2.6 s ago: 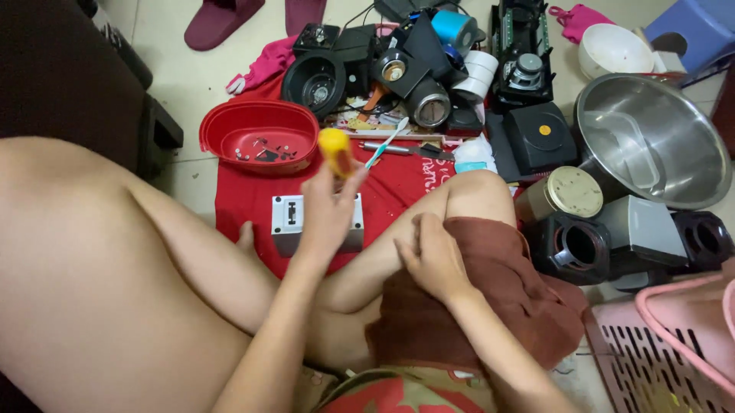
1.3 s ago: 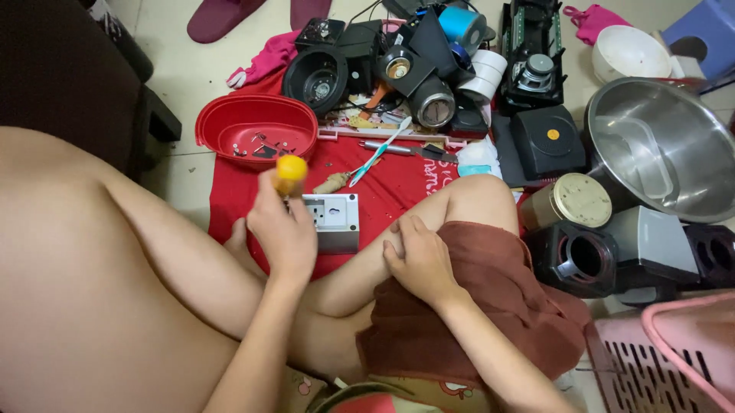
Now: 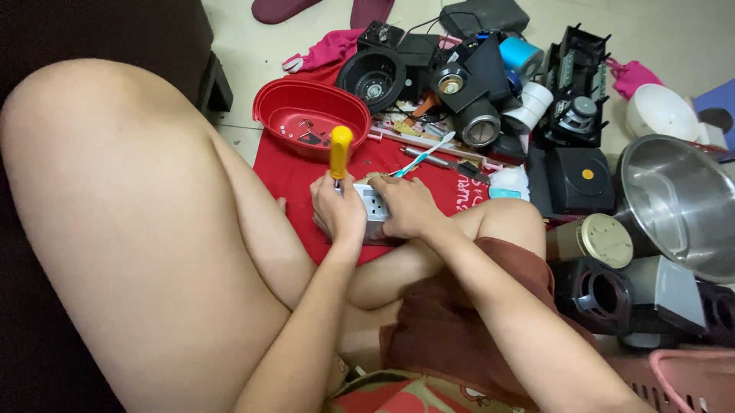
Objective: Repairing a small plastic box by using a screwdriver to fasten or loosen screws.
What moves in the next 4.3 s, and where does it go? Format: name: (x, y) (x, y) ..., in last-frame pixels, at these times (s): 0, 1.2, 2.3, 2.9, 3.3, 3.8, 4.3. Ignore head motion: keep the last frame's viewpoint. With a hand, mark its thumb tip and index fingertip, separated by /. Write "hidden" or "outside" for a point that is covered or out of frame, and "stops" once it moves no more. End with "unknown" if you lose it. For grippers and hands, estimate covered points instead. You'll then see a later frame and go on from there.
yellow and red screwdriver: (340, 161) (349, 159) (259, 175) (236, 194) (281, 172) (367, 142) (375, 171)
small grey plastic speaker box: (373, 211) (394, 213) (349, 199) (343, 197) (362, 196) (414, 186) (413, 210)
left hand: (344, 177)/(346, 178) (354, 186)/(338, 168) (281, 160)/(290, 167) (260, 166)/(279, 176) (319, 159)/(308, 169) (383, 143)/(360, 140) (382, 180)/(368, 171)
right hand: (379, 237)/(375, 189) (357, 207)/(355, 197) (298, 197)/(294, 201) (285, 201)/(286, 207) (325, 208)/(318, 206) (374, 166)/(381, 172) (372, 192)/(374, 199)

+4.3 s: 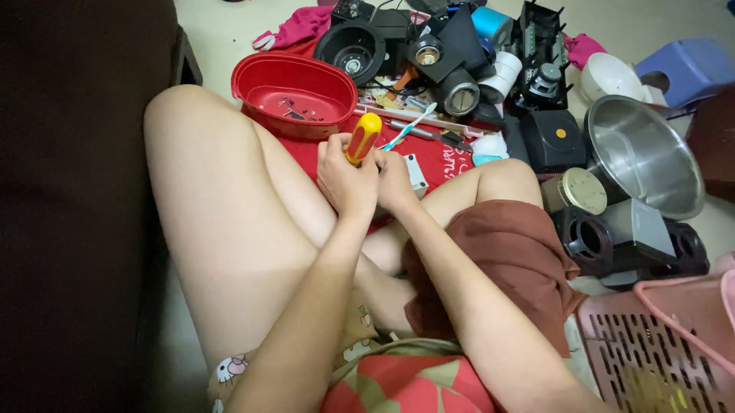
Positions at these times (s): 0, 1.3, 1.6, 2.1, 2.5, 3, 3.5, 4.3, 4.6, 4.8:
yellow and red screwdriver: (361, 145) (347, 143) (343, 136) (355, 141) (347, 143) (351, 142) stops
small grey plastic speaker box: (405, 179) (391, 180) (389, 178) (384, 187) (377, 188) stops
left hand: (368, 153)/(354, 144) (361, 148)/(319, 129) (360, 146)/(317, 138) (332, 165)/(316, 148) (367, 169)/(341, 147) (367, 153)/(337, 162) stops
right hand: (355, 169)/(358, 175) (337, 170)/(338, 172) (342, 162)/(343, 168) (340, 177)/(350, 168) (340, 180)/(342, 173) (347, 179)/(346, 172) (346, 172)/(345, 176) (346, 167)/(347, 169) (343, 177)/(345, 176) (343, 168)/(342, 171)

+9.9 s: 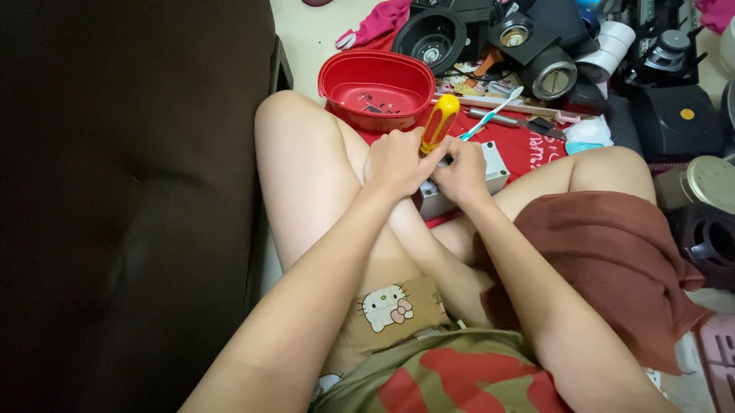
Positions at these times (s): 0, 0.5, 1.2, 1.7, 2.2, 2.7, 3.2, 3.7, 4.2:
yellow and red screwdriver: (438, 128) (439, 127) (518, 72) (437, 120) (486, 85) (449, 128) (446, 154) (453, 153) (456, 150)
left hand: (446, 145)/(421, 149) (449, 145)/(422, 151) (428, 120)/(417, 140) (462, 153)/(422, 157) (454, 145)/(419, 157) (461, 159)/(424, 156) (469, 177)/(430, 158) (473, 172)/(429, 164) (471, 170)/(430, 165)
right hand: (426, 163)/(427, 165) (426, 160)/(429, 165) (469, 113)/(465, 122) (427, 177)/(424, 177) (442, 135)/(436, 138) (432, 185)/(427, 178) (439, 188)/(432, 167) (438, 185)/(434, 162) (442, 186)/(435, 160)

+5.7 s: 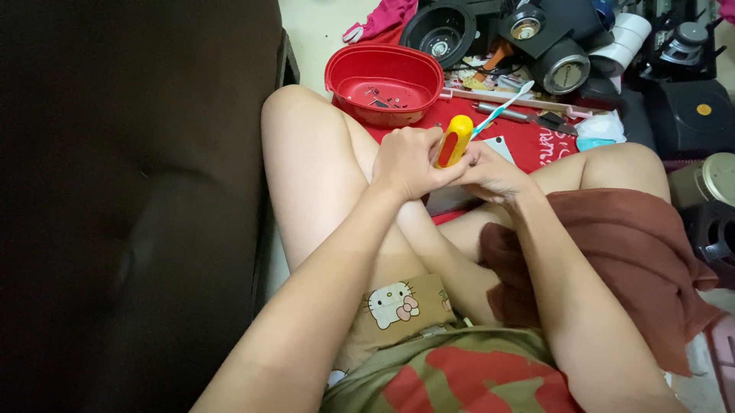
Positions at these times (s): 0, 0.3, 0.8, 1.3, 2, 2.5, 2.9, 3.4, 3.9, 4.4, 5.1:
yellow and red screwdriver: (451, 147) (457, 146) (455, 143) (448, 146) (448, 155) (447, 172) hidden hidden hidden (455, 183) (469, 180)
small grey plastic speaker box: (469, 181) (468, 182) (466, 181) (456, 190) (454, 194) (443, 181) (433, 169) (491, 152) (498, 148) (434, 167) (451, 165)
left hand: (470, 168)/(431, 161) (471, 167)/(431, 157) (474, 162)/(436, 144) (456, 163)/(434, 149) (461, 180)/(441, 162) (470, 191)/(446, 177) (476, 191)/(459, 176) (458, 190)/(448, 178) (467, 193)/(460, 177) (470, 190)/(468, 175) (485, 195)/(484, 185)
right hand: (446, 184)/(436, 159) (455, 180)/(443, 162) (457, 187)/(447, 157) (439, 165)/(424, 115) (465, 150)/(477, 137) (466, 139)/(488, 142) (445, 165)/(462, 166) (430, 208)/(406, 199) (423, 193)/(420, 180) (436, 134)/(422, 131) (499, 193)/(505, 180)

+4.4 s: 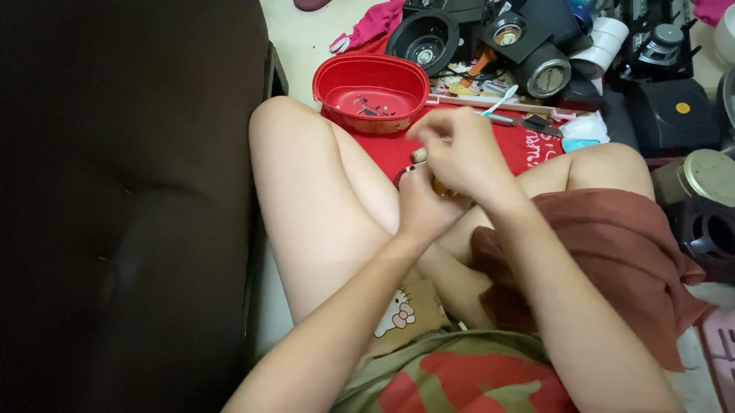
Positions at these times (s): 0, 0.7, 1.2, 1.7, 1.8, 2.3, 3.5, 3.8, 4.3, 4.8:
yellow and red screwdriver: (442, 187) (456, 184) (451, 181) (448, 185) hidden hidden (448, 172) (442, 174) stops
small grey plastic speaker box: (420, 172) (438, 170) (434, 169) (437, 167) (445, 165) (465, 165) stops
left hand: (458, 194)/(455, 179) (473, 197)/(472, 188) (459, 196)/(469, 180) (473, 200)/(453, 193) (465, 203)/(446, 194) (452, 209)/(433, 195) (425, 186)/(417, 180) (431, 204)/(431, 179) (433, 199)/(424, 183) (432, 202)/(421, 180)
right hand: (421, 139)/(408, 137) (485, 197)/(490, 184) (473, 193)/(481, 181) (446, 202)/(470, 196) (436, 191)/(462, 189) (410, 224)/(425, 201) (429, 198)/(432, 179) (425, 200)/(422, 192) (424, 204)/(422, 193) (413, 203)/(424, 191)

